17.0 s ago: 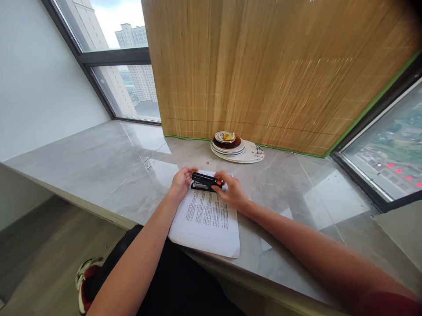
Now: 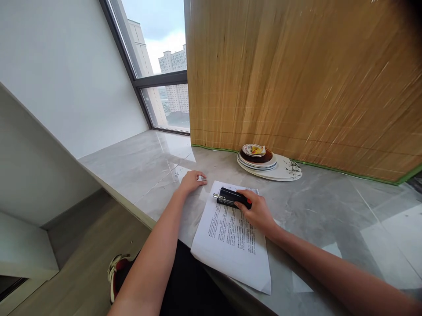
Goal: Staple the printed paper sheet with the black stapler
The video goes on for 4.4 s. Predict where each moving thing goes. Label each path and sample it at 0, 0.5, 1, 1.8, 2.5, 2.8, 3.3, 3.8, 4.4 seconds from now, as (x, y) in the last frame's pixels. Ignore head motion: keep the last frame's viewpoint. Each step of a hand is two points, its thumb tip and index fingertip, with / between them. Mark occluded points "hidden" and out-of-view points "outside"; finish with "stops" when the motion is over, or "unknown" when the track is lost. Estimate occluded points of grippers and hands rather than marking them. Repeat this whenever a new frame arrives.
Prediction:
black stapler: (233, 198) (233, 199) (233, 198) (234, 198) (234, 198) (233, 198) (233, 198) (239, 193) (242, 192)
small strip of staples: (192, 198) (198, 177) (211, 179) hidden hidden hidden hidden hidden hidden
right hand: (237, 201)/(234, 193) (237, 201)/(234, 193) (236, 201)/(234, 192) (236, 201)/(234, 193) (236, 201)/(234, 192) (236, 202)/(233, 193) (236, 202)/(233, 193) (242, 196)/(240, 188) (245, 194)/(243, 186)

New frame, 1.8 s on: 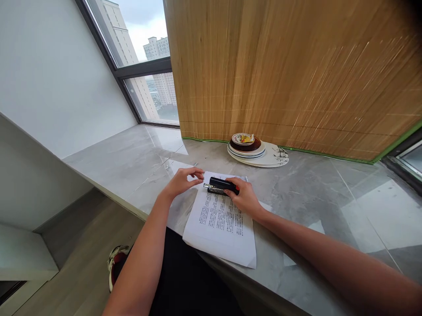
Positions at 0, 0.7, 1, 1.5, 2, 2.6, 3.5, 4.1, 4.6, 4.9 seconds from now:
black stapler: (223, 187) (223, 187) (222, 187) (222, 187) (228, 181) (230, 180) (230, 182) (226, 185) (226, 191) (225, 198)
left hand: (202, 180)/(204, 173) (209, 187)/(213, 180) (208, 186)/(211, 183) (205, 175)/(205, 174) (208, 178)/(208, 170) (217, 181)/(215, 174) (208, 182)/(210, 181) (213, 185)/(209, 180) (205, 197)/(210, 189) (204, 198)/(210, 190)
right hand: (226, 190)/(223, 182) (226, 190)/(223, 182) (226, 190)/(223, 182) (225, 190)/(222, 182) (231, 184)/(229, 177) (233, 182)/(231, 175) (233, 182)/(231, 176) (229, 185)/(227, 179) (228, 192)/(228, 184) (227, 200)/(227, 192)

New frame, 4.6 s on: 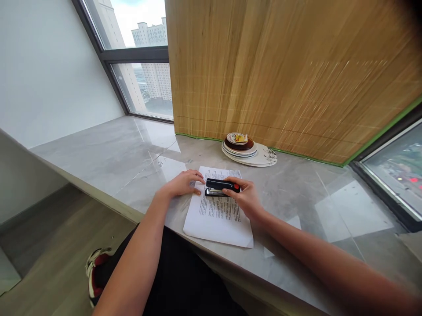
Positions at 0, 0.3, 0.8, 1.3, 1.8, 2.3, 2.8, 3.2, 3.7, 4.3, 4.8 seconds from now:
black stapler: (222, 188) (222, 194) (222, 195) (222, 195) (222, 195) (222, 195) (220, 195) (218, 196) (227, 189) (231, 183) (225, 192)
left hand: (200, 194)/(206, 186) (200, 194)/(205, 186) (199, 190)/(203, 185) (196, 188)/(201, 185) (196, 188)/(200, 184) (196, 188)/(200, 184) (196, 188)/(200, 185) (195, 187)/(198, 185) (200, 177)/(204, 175) (200, 178)/(206, 172) (201, 165)/(199, 155)
right hand: (224, 188)/(224, 182) (223, 196)/(223, 189) (247, 189)/(242, 199) (244, 192)/(256, 206) (242, 193)/(256, 201) (244, 191)/(251, 205) (238, 198)/(239, 205) (232, 196)/(230, 190) (235, 201)/(229, 191) (239, 192)/(233, 186) (229, 196)/(227, 187)

